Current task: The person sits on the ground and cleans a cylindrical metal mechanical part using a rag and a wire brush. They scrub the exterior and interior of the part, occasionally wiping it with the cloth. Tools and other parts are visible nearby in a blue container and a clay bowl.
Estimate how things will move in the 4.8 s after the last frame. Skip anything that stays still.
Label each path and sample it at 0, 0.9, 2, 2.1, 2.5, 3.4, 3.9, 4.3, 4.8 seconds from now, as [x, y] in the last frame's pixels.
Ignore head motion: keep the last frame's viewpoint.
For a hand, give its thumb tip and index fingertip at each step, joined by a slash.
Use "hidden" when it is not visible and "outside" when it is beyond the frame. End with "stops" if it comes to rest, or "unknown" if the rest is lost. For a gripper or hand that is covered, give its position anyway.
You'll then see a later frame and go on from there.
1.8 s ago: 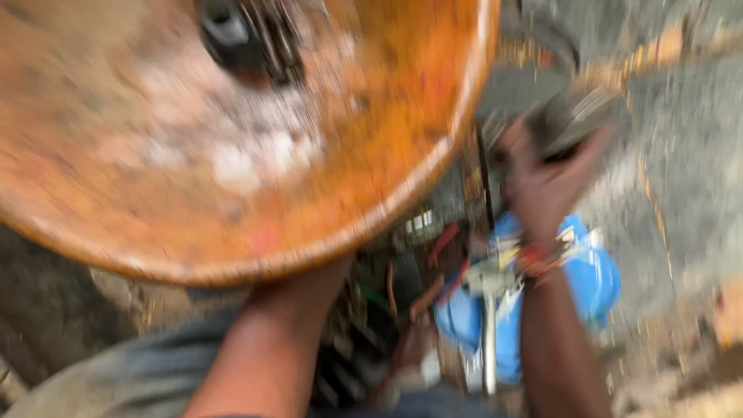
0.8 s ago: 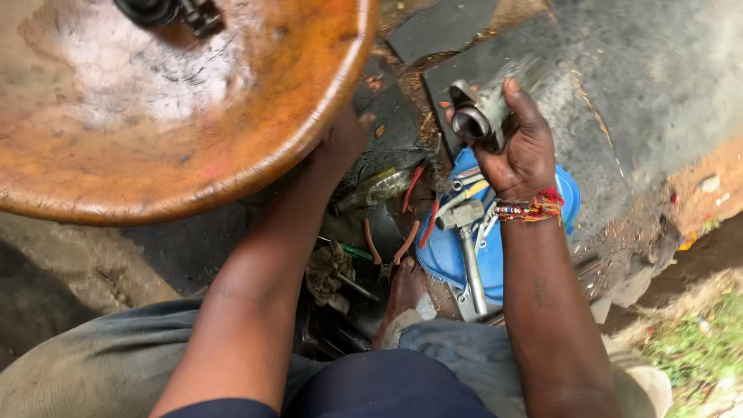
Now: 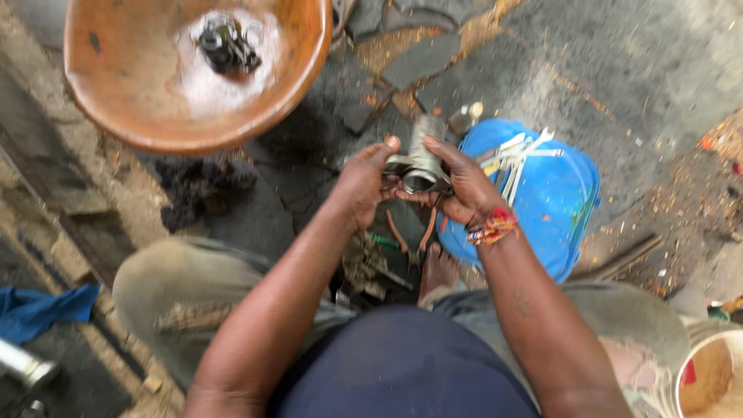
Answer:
flanged metal cylinder: [424, 159] [344, 183] [351, 177] [349, 176] [348, 186] [349, 168] [360, 156] [364, 164] [371, 164]
small brown piece of sandpaper: hidden hidden hidden hidden [452, 177] [449, 154] [450, 231] [429, 234] [403, 218]
left hand: [395, 143]/[402, 152] [327, 143]/[350, 160] [349, 150]/[355, 162] [346, 149]/[354, 162] [335, 154]/[346, 166] [334, 141]/[353, 145] [356, 131]/[368, 120] [362, 149]/[363, 131] [372, 162]/[374, 136]
right hand: [432, 141]/[412, 145] [472, 195]/[476, 192] [468, 187]/[461, 179] [467, 186]/[459, 178] [458, 187]/[449, 166] [456, 152]/[454, 151] [452, 242]/[461, 230] [448, 245]/[458, 251] [387, 245]/[391, 217]

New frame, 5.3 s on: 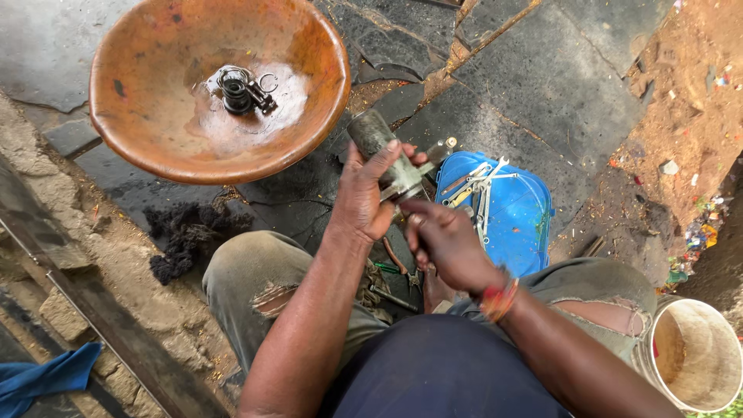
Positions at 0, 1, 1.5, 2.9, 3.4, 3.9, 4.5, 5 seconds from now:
flanged metal cylinder: [389, 157] [385, 175] [381, 172] [388, 175] [393, 179] [399, 164] stops
small brown piece of sandpaper: [410, 206] [404, 212] [402, 215] hidden [420, 208] [460, 242] stops
left hand: [399, 148]/[386, 132] [395, 159]/[386, 153] [392, 156]/[379, 152] [395, 159]/[388, 153] [393, 154]/[400, 158] [389, 142]/[408, 147] [386, 141]/[409, 132] [386, 145]/[407, 148]
right hand: [415, 220]/[412, 213] [407, 226]/[412, 230] [405, 223]/[401, 221] [411, 241]/[408, 220] [416, 232]/[413, 221] [460, 263]/[447, 228] [479, 244]/[470, 248] [477, 230]/[466, 232]

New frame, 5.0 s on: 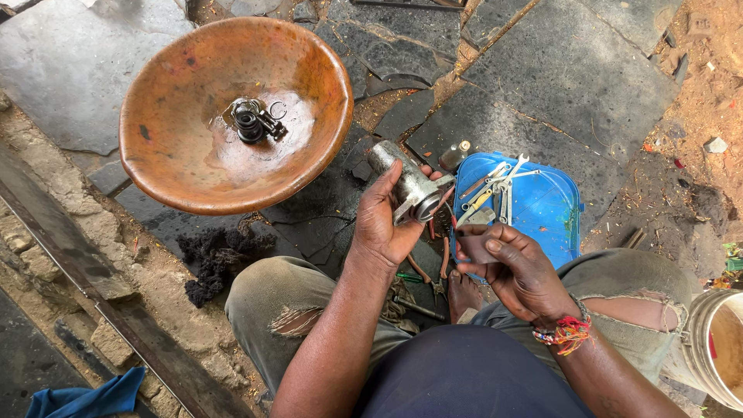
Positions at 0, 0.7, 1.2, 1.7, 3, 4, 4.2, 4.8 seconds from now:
small brown piece of sandpaper: [475, 246] [462, 235] [467, 237] [466, 231] [443, 220] [465, 263] [460, 264] [462, 249]
left hand: [391, 164]/[413, 164] [393, 166]/[403, 168] [391, 166]/[413, 169] [390, 165]/[411, 159] [399, 167]/[420, 169] [372, 160]/[410, 164] stops
right hand: [491, 238]/[480, 240] [467, 247]/[462, 215] [476, 238]/[468, 221] [466, 238]/[466, 224] [440, 256]/[440, 231] [462, 271]/[454, 247] [458, 274]/[451, 261] [470, 248]/[459, 240]

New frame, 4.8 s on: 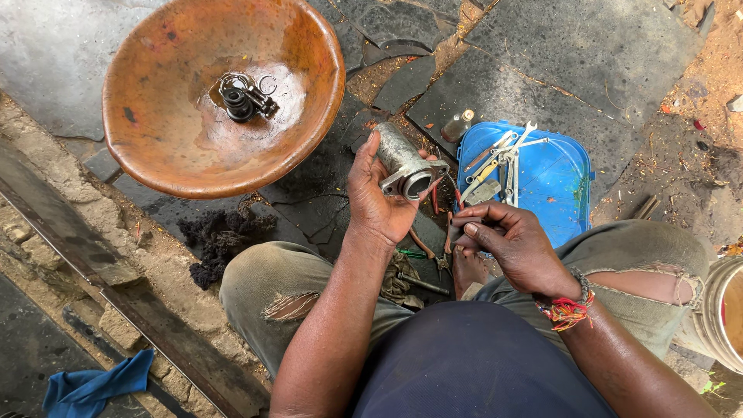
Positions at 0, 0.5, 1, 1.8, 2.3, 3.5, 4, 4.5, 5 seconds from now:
flanged metal cylinder: [402, 160] [405, 163] [395, 151] [400, 164] [395, 157] [378, 147] [383, 155] [377, 142] [385, 158]
small brown piece of sandpaper: [463, 228] [429, 198] [424, 184] [417, 202] [409, 204] [395, 200] [405, 193] [395, 198] [407, 201]
left hand: [368, 137]/[405, 141] [373, 139]/[406, 139] [371, 136]/[399, 135] [383, 144]/[405, 148] [386, 141]/[391, 137] [356, 133]/[372, 126] [360, 130]/[373, 124] [345, 126]/[370, 116] [370, 132]/[368, 112]
right hand: [471, 227]/[459, 219] [435, 201]/[441, 193] [421, 212]/[415, 189] [419, 221]/[410, 217] [420, 223]/[402, 205] [406, 217]/[394, 205] [407, 210]/[399, 204] [406, 213]/[390, 192] [408, 220]/[404, 211]

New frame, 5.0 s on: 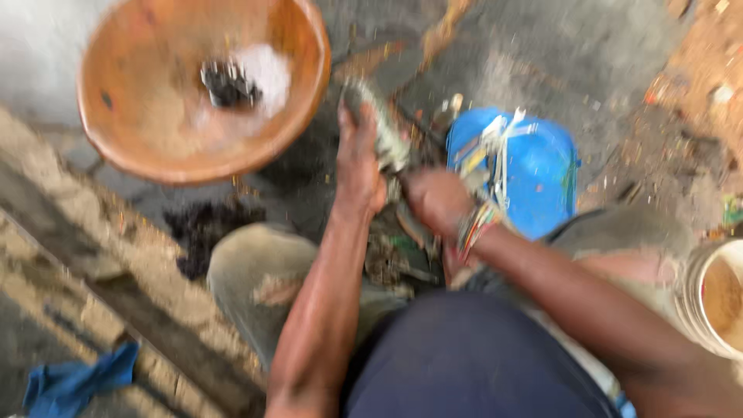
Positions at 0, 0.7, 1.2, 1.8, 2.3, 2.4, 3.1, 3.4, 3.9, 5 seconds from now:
flanged metal cylinder: [378, 130] [373, 107] [371, 108] [381, 112] [384, 114] [383, 116] [380, 118] [385, 119] [368, 123] [356, 121]
small brown piece of sandpaper: [402, 176] [437, 201] [431, 212] [428, 227] [457, 196] [459, 194] [412, 155] [413, 163] [396, 162] hidden
left hand: [363, 102]/[361, 82] [329, 100]/[375, 93] [327, 96]/[374, 90] [333, 99]/[384, 88] [343, 100]/[387, 94] [344, 101]/[386, 96] [343, 102]/[385, 99] [356, 108]/[384, 106] [345, 104]/[357, 97] [326, 108]/[347, 94]
right hand: [403, 196]/[399, 187] [453, 223]/[426, 200] [446, 230]/[427, 205] [435, 237]/[429, 231] [454, 213]/[446, 192] [458, 206]/[446, 188] [422, 180]/[413, 162] [412, 177]/[417, 181] [396, 168]/[391, 167] [387, 173]/[387, 176]

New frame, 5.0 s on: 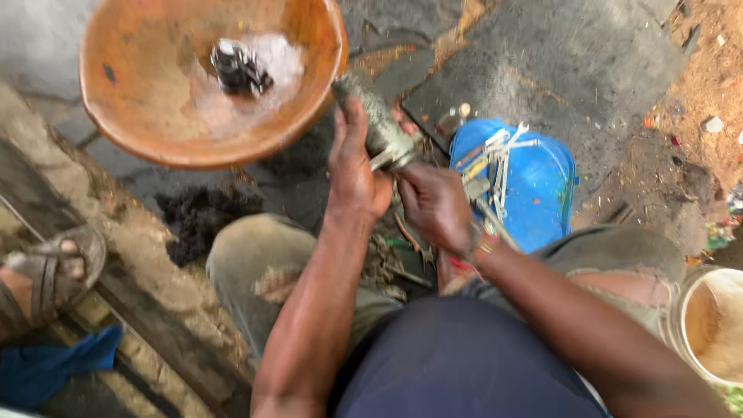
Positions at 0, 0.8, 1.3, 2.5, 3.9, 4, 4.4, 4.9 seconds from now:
flanged metal cylinder: [376, 127] [377, 128] [374, 136] [381, 127] [396, 137] [398, 144] [389, 125] [400, 118]
small brown piece of sandpaper: hidden [400, 169] hidden [397, 178] [409, 190] [409, 191] [432, 202] [441, 227]
left hand: [350, 112]/[369, 99] [349, 111]/[362, 98] [354, 107]/[353, 99] [358, 107]/[360, 97] [382, 108]/[376, 104] [381, 108]/[379, 103] [344, 96]/[392, 99] [343, 99]/[413, 105]
right hand: [400, 182]/[399, 184] [399, 177]/[397, 184] [404, 183]/[404, 185] [411, 199]/[400, 186] [417, 195]/[405, 190] [413, 202]/[402, 197] [453, 216]/[431, 187] [449, 245]/[434, 224]

